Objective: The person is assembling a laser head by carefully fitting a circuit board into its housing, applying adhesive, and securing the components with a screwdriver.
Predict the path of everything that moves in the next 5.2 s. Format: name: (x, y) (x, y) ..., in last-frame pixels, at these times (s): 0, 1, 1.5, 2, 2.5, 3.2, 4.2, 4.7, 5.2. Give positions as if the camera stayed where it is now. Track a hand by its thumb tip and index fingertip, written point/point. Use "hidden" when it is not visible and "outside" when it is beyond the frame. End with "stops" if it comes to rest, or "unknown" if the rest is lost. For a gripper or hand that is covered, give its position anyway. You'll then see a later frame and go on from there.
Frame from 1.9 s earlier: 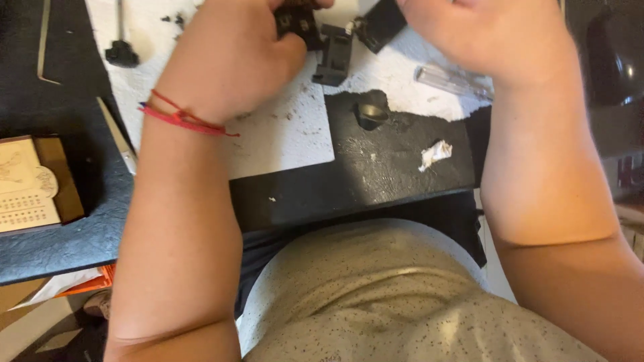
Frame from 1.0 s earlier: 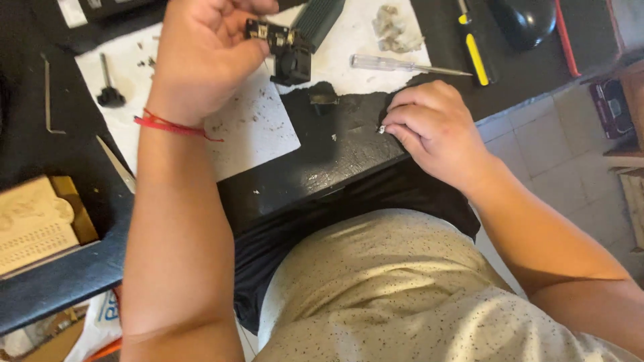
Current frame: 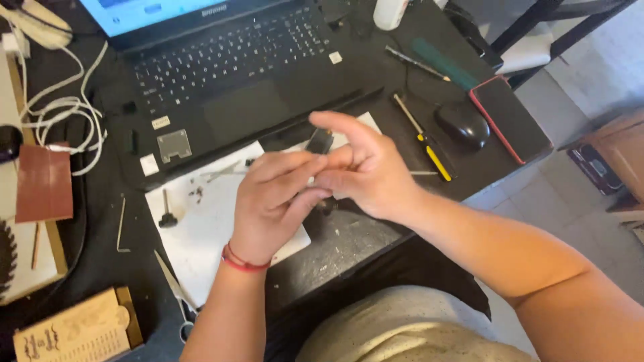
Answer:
small crumpled white tissue wad: (312, 181) hidden hidden hidden hidden hidden (347, 261) stops
white plastic bottle with red label: (389, 12) (436, 199) (462, 302) (418, 275) (421, 260) (426, 247) (389, 269) (379, 266) (377, 264)
white bottle cap: hidden hidden hidden hidden (376, 233) (321, 243) stops
left hand: (326, 190)/(326, 164) (264, 168)/(285, 148) (465, 333)/(442, 276) (443, 272)/(362, 251) (407, 252)/(364, 240) (312, 270)/(319, 233) (343, 273)/(341, 241) (341, 275)/(335, 239) (343, 276)/(336, 239)

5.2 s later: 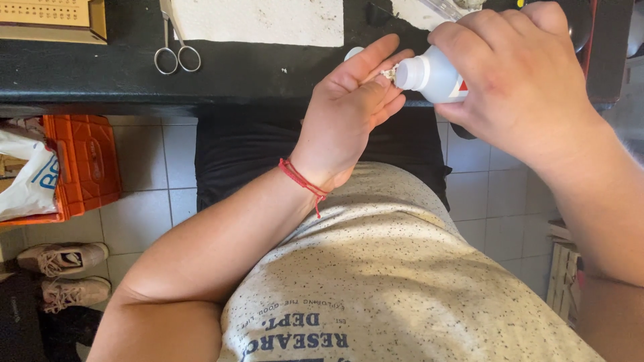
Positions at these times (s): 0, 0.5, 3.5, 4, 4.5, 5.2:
small crumpled white tissue wad: (389, 73) (386, 76) (308, 67) (311, 70) (306, 48) (323, 22)
white plastic bottle with red label: (440, 75) (436, 76) outside hidden hidden outside
left hand: (387, 77)/(395, 38) (383, 79)/(393, 44) (294, 68)/(305, 61) (300, 83)/(309, 74) (292, 59)/(298, 45) (313, 28)/(323, 20)
right hand: (446, 77)/(445, 41) (454, 78)/(442, 43) outside unknown

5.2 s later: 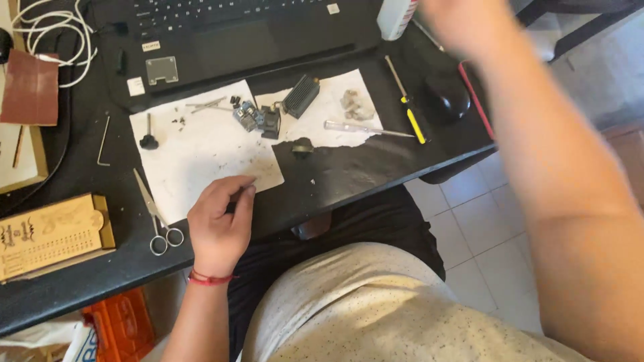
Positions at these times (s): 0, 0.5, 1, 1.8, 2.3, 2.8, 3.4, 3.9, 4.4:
small crumpled white tissue wad: (253, 183) (255, 183) (254, 187) hidden hidden hidden hidden (258, 190) (267, 200)
left hand: (247, 189)/(253, 182) (250, 188)/(256, 181) (250, 192)/(257, 184) (251, 197)/(259, 188) (251, 197)/(260, 189) (253, 197)/(259, 189) (252, 196)/(260, 190) (254, 196)/(259, 188) (254, 198)/(260, 200)

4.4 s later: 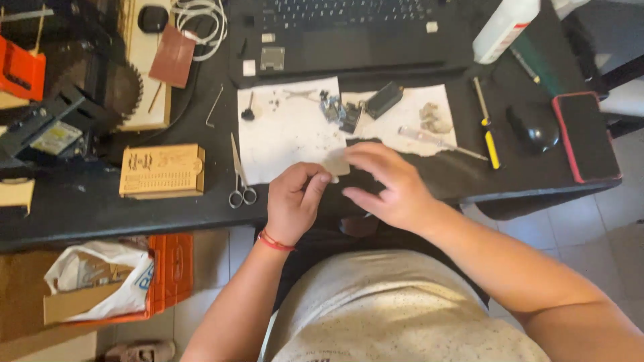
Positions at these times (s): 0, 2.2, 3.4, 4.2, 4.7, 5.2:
black laser head assembly (circuit board, fan and heatsink): (351, 109) (351, 109) (355, 98) stops
small crumpled white tissue wad: (334, 179) hidden (362, 77) (378, 72) (366, 83) (368, 83)
left hand: (324, 174)/(328, 178) (324, 130)/(318, 97) (338, 102)/(339, 86) (339, 86)/(344, 89) stops
right hand: (344, 191)/(346, 158) (385, 36)/(387, 37) (362, 76)/(354, 76) (371, 75)/(373, 68) (359, 84)/(360, 81) (363, 83)/(369, 80)

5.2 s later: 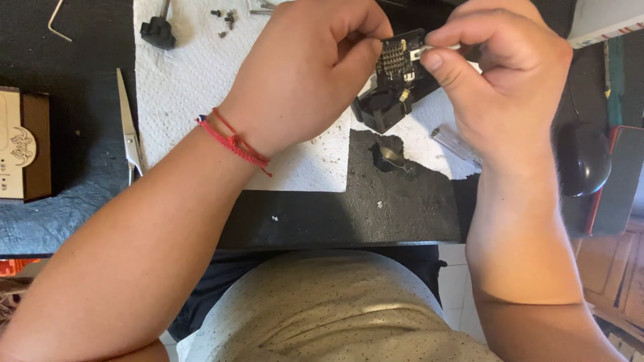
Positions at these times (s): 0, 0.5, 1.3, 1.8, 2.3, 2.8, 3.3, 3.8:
black laser head assembly (circuit board, fan and heatsink): (399, 70) (395, 73) (398, 78) (397, 79) (400, 77) (402, 78) (400, 81) (398, 86)
small crumpled white tissue wad: (431, 47) (426, 53) (425, 57) (425, 60) (513, 28) (496, 33) (500, 37) (495, 43)
left hand: (371, 44)/(381, 55) (373, 43)/(382, 55) (378, 50)/(380, 63) (376, 51)/(381, 57) (374, 47)/(381, 57) (369, 49)/(384, 62) (372, 48)/(396, 52) (372, 54)/(395, 56)
right hand: (420, 43)/(436, 42) (425, 51)/(428, 41) (438, 40)/(453, 10) (439, 43)/(460, 6) (544, 23)/(562, 15) (540, 29)/(532, 19) (545, 33)/(534, 25) (536, 38)/(531, 32)

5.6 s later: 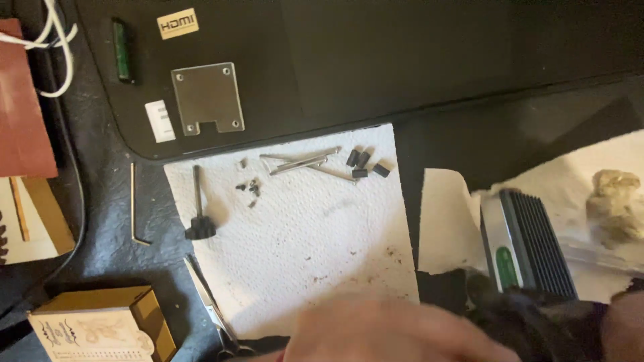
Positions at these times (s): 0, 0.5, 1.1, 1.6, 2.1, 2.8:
black laser head assembly (circuit board, fan and heatsink): hidden hidden (481, 271) (472, 278) (456, 311) (443, 317)
small crumpled white tissue wad: hidden hidden hidden (500, 246) (515, 270) (491, 277)

